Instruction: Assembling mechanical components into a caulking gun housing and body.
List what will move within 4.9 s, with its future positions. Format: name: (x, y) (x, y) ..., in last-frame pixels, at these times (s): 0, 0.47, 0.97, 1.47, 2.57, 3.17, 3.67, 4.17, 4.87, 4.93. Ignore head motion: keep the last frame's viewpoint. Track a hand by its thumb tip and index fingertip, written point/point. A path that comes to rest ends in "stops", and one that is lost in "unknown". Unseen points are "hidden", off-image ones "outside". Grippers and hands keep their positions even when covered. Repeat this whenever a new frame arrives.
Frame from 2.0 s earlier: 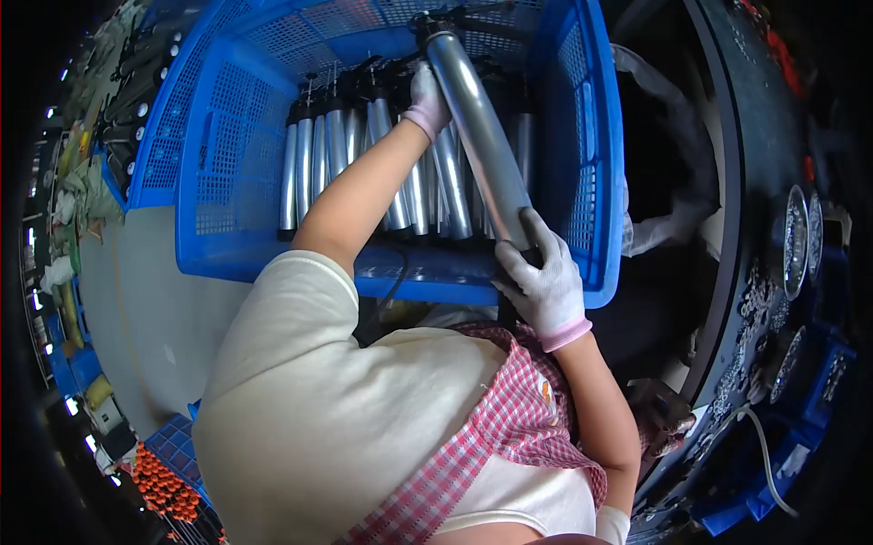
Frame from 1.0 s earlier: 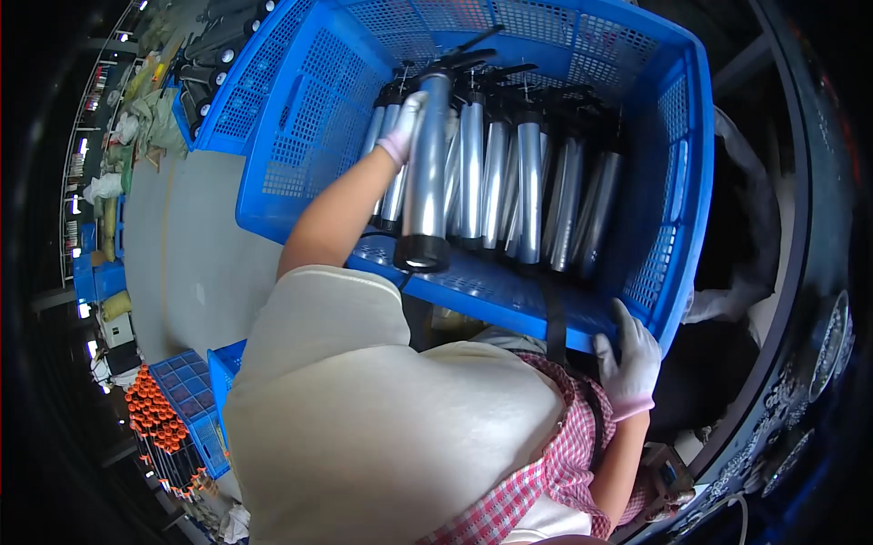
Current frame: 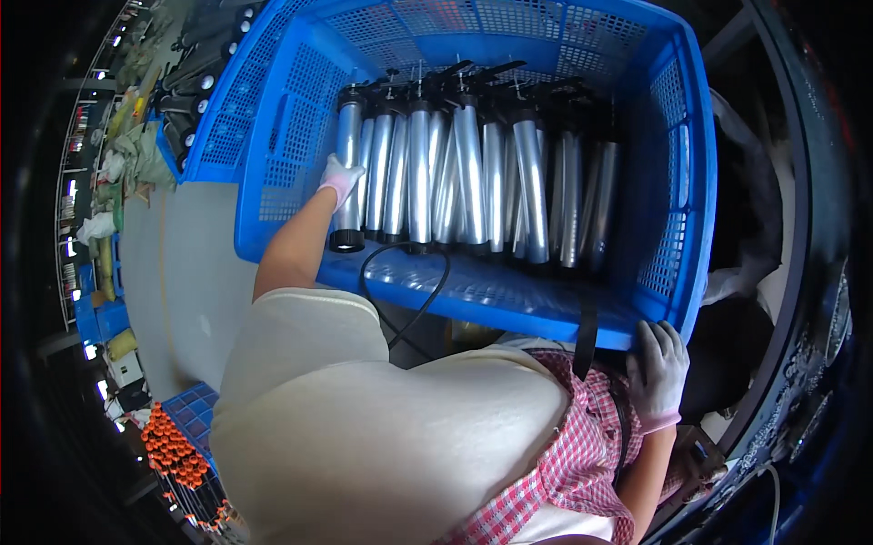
silver caulking gun with black handle: (349, 163) (395, 162) (616, 307) (623, 299) (627, 146) (505, 167) (477, 180) (502, 177) stops
left hand: (361, 169)/(332, 155) (404, 160)/(406, 159) (512, 357)/(553, 271) (532, 363)/(568, 266) (618, 134)/(593, 74) (476, 79)/(508, 92) (508, 140)/(481, 117) (847, 200)/(847, 200) (820, 233)/(826, 225) (815, 228)/(821, 219)
right hand: (635, 359)/(645, 325) (657, 279)/(660, 279) (818, 209)/(802, 175) (804, 227)/(803, 192) (561, 262)/(592, 209) (529, 306)/(554, 251) (578, 299)/(582, 263) (708, 522)/(732, 506) outside outside

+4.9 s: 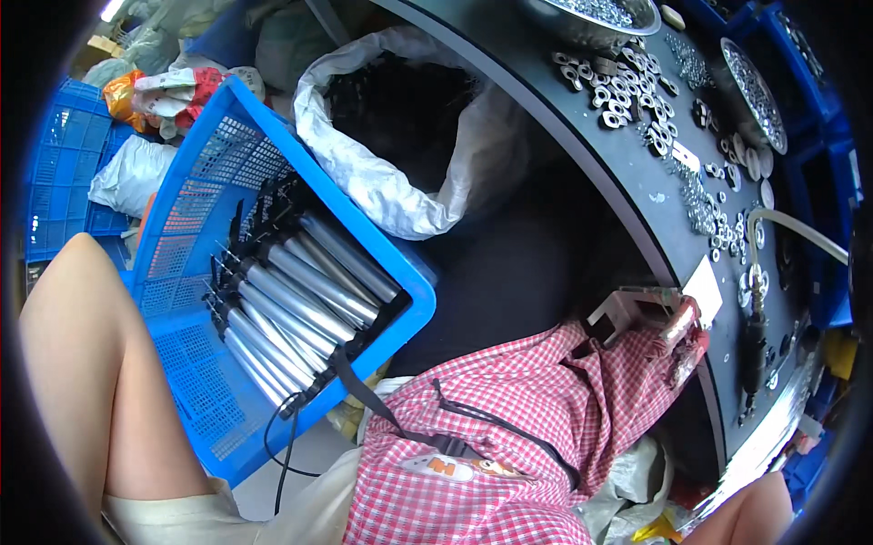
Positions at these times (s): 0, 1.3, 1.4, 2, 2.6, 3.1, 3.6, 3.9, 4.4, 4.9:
white woven sack: (405, 129) (434, 130) (430, 128) (410, 111) stops
black caulking gun handle housing: hidden hidden hidden hidden (464, 187) (514, 191) (632, 196) (728, 252) (714, 306) (643, 206)
small metal spring: hidden hidden hidden hidden hidden hidden (688, 249) (730, 314) (703, 348) hidden
left hand: (296, 48)/(325, 13) (396, 114)/(396, 126) (385, 112)/(386, 128) (421, 142)/(420, 129) (460, 231)/(466, 180) (445, 198)/(497, 154) (623, 250)/(632, 199) (690, 321)/(715, 270) (681, 358)/(706, 327) (622, 269)/(626, 242)

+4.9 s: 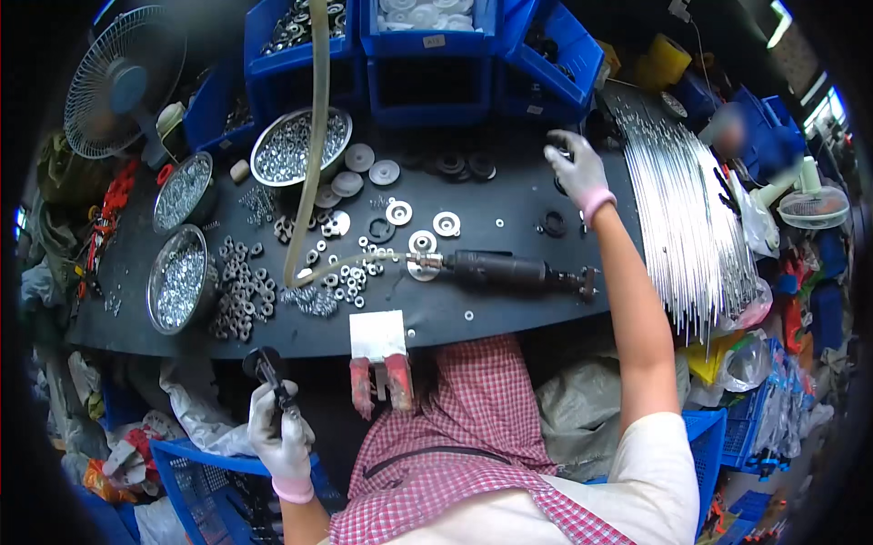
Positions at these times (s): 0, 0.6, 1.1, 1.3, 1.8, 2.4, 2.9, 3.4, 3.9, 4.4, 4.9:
black caulking gun handle housing: (271, 377) (224, 366) (226, 373) (224, 368) (212, 369) (205, 375) (197, 376) (195, 379) (192, 381) (191, 386) (222, 398)
blue bin of black discs: (552, 52) (552, 37) (544, 26) (555, 35) stops
handful of flat metal levers: hidden hidden hidden hidden hidden hidden hidden hidden hidden (519, 116) (547, 264)
left hand: (289, 413)/(289, 394) (236, 391)/(242, 374) (242, 389)/(247, 372) (239, 386)/(242, 368) (223, 395)/(203, 367) (217, 393)/(198, 371) (215, 396)/(205, 378) (210, 393)/(202, 373) (201, 394)/(196, 372) (203, 405)/(194, 374) (235, 423)/(226, 391)
right hand: (553, 146)/(560, 132) (561, 61)/(548, 68) (567, 51)/(563, 66) (543, 70)/(537, 77) (495, 65)/(502, 58) (503, 63)/(509, 52) (494, 63)/(500, 53) (491, 61)/(497, 51) (522, 66)/(527, 57) (552, 140)/(536, 118) (586, 258)/(554, 233)

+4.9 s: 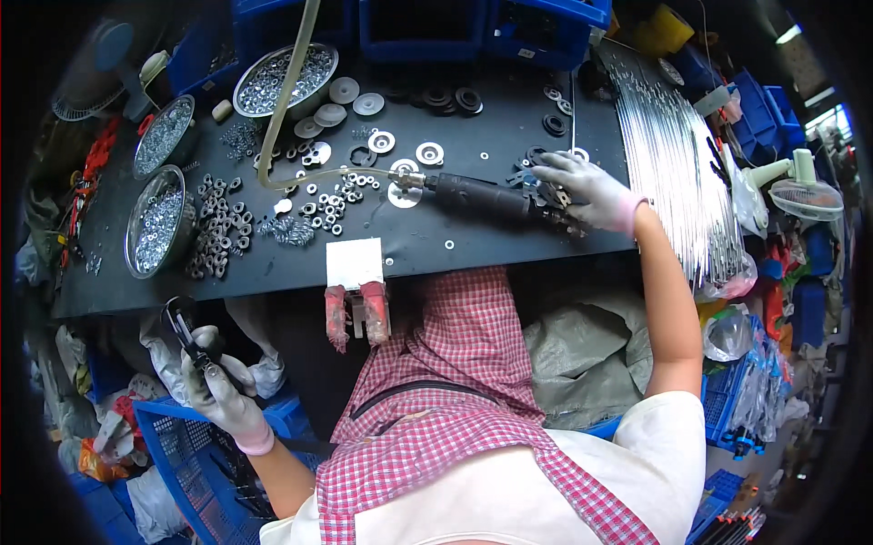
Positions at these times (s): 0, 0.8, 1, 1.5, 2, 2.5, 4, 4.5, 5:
black caulking gun handle housing: (191, 343) (244, 280) (256, 265) (266, 268) (251, 275) (244, 273) (282, 261) (269, 267) (287, 264)
small metal spring: hidden (265, 299) (279, 287) (290, 295) (277, 298) (268, 295) hidden hidden hidden
flat metal release lever: hidden (568, 164) (482, 231) (309, 339) (315, 336) (304, 332) (327, 329) (311, 338) (305, 309)
left hand: (204, 370)/(195, 336) (264, 311)/(265, 289) (273, 304)/(275, 282) (281, 310)/(282, 287) (275, 316)/(273, 295) (269, 308)/(267, 291) (299, 305)/(303, 283) (289, 308)/(290, 290) (304, 320)/(307, 287)
right hand: (571, 199)/(539, 170) (566, 168)/(573, 156) (502, 238)/(475, 213) (287, 341)/(302, 221) (282, 322)/(289, 244) (277, 317)/(281, 248) (316, 333)/(316, 239) (298, 339)/(302, 248) (295, 324)/(321, 211)

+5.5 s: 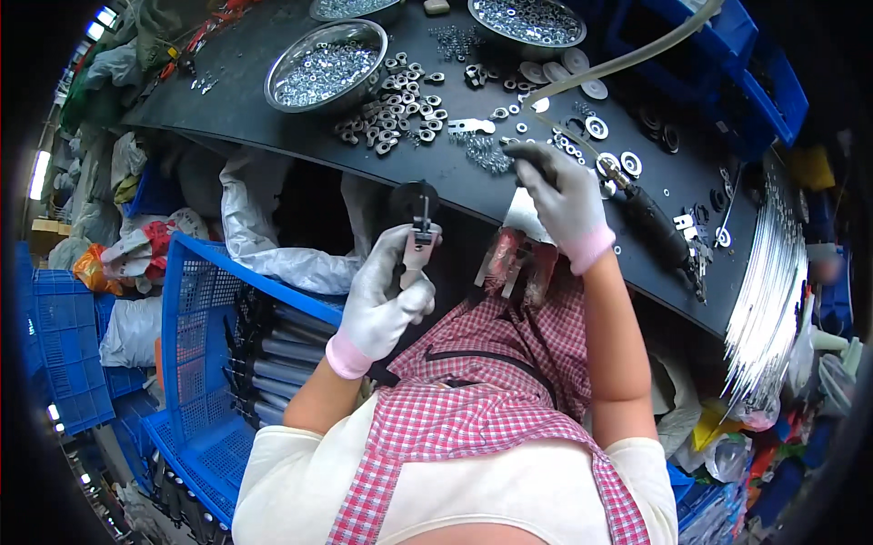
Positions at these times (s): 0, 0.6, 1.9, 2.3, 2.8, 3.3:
black caulking gun handle housing: (417, 214) (361, 231) (372, 224) (369, 208) (467, 233) (500, 273)
flat metal release lever: (416, 256) (367, 253) (381, 251) (381, 237) hidden hidden
left hand: (434, 285)/(422, 230) (377, 276)/(364, 230) (390, 270)/(373, 230) (387, 254)/(368, 210) (476, 296)/(466, 239) (492, 326)/(495, 268)
right hand: (521, 167)/(511, 146) (740, 234)/(741, 236) (490, 82)/(477, 76) (471, 86)/(477, 74) (443, 298)/(442, 281) (518, 290)/(529, 268)

